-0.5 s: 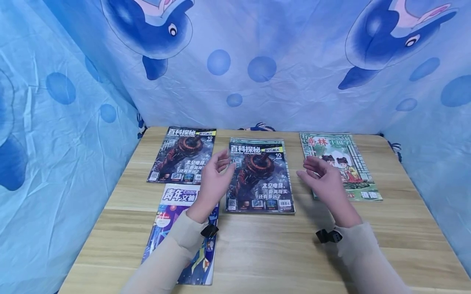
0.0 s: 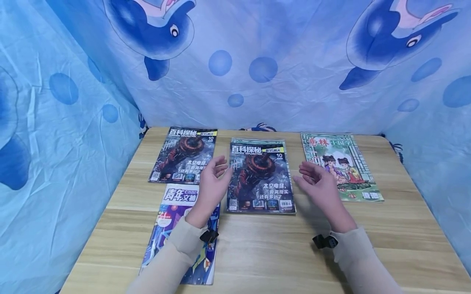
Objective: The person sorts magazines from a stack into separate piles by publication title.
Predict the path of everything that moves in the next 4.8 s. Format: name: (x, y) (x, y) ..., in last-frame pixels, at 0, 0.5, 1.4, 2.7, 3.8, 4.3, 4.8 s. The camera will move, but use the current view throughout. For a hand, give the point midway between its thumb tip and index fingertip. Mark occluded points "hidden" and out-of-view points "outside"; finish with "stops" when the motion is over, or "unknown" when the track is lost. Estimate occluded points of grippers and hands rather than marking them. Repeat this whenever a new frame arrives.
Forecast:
right hand: (295, 170) (292, 171) (287, 168) (284, 167) (283, 169) (285, 165) (279, 166)

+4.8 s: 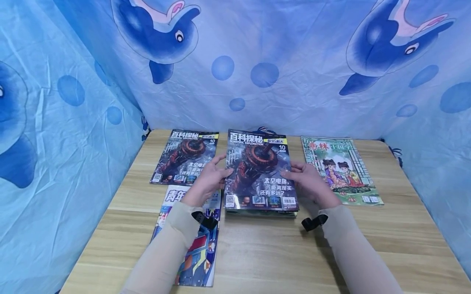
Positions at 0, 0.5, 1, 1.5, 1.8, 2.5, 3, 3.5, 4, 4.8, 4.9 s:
dark science magazine with red creature cover: (259, 170) (246, 167) (227, 163) (210, 157) (202, 154) (197, 153) stops
left hand: (225, 161) (212, 158) (194, 155) (178, 149) (171, 148) (168, 149) (166, 152) (166, 156) (166, 155) (192, 148) (195, 149)
right hand: (279, 168) (269, 165) (250, 160) (231, 152) (223, 149) (213, 152) (213, 154) (213, 157) (216, 154) (238, 147) (244, 147)

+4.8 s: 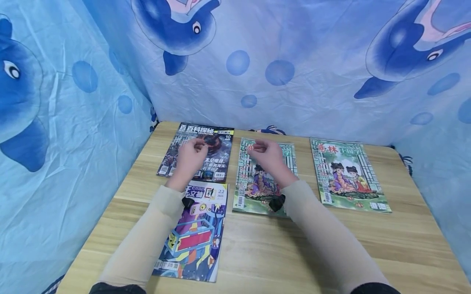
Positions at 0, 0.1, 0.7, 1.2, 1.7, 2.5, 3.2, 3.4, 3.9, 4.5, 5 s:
left hand: (201, 144) (204, 144) (218, 153) (222, 159) (224, 163) (229, 164) (233, 162) (234, 161) (235, 159) (238, 168) (238, 166)
right hand: (248, 145) (254, 146) (292, 158) (312, 168) (309, 171) (307, 174) (300, 171) (299, 171) (298, 171) (294, 173) (293, 173)

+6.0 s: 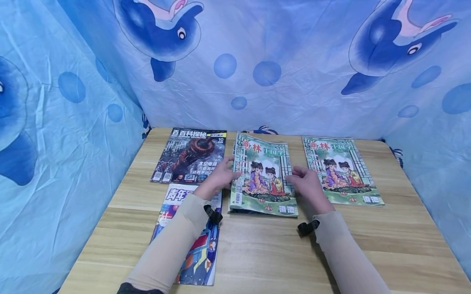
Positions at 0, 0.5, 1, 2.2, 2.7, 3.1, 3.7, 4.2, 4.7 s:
green magazine with two cartoon girls: (263, 175) (266, 168) (276, 168) (305, 167) (319, 167) (330, 166) (342, 165) (347, 165) (346, 166)
left hand: (234, 164) (236, 160) (242, 161) (271, 158) (283, 162) (294, 162) (309, 163) (315, 165) (316, 171)
right hand: (287, 172) (289, 170) (300, 172) unknown

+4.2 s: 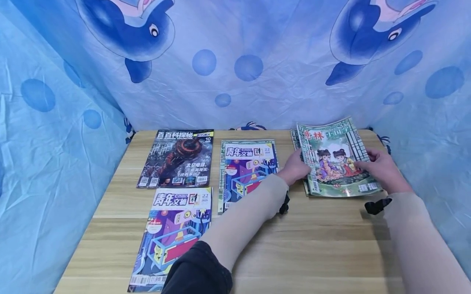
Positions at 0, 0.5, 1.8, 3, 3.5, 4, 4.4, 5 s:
left hand: (304, 159) (305, 165) (302, 163) (246, 150) (224, 159) (219, 165) (218, 168) (217, 169)
right hand: (357, 155) (356, 155) (359, 151) (311, 150) (300, 157) (293, 165) (289, 167) (285, 169)

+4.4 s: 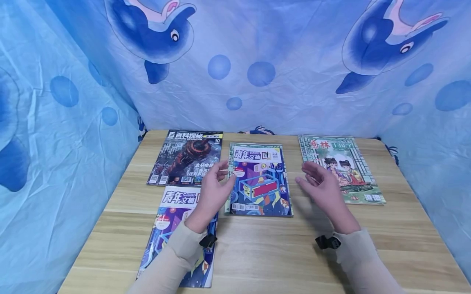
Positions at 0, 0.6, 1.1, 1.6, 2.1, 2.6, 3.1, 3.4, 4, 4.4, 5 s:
purple illustrated magazine with white header: (261, 180) (261, 180) (261, 180) (261, 180) (260, 180) (260, 180) (260, 180) (260, 180) (260, 178) (259, 177) (250, 185)
left hand: (228, 168) (226, 170) (226, 164) (228, 157) (227, 151) (229, 148) (232, 152) (232, 154) (238, 154) (236, 150) (226, 156)
right hand: (297, 171) (292, 173) (289, 179) (287, 187) (286, 195) (286, 200) (285, 200) (285, 200) (284, 201) (283, 198) (273, 204)

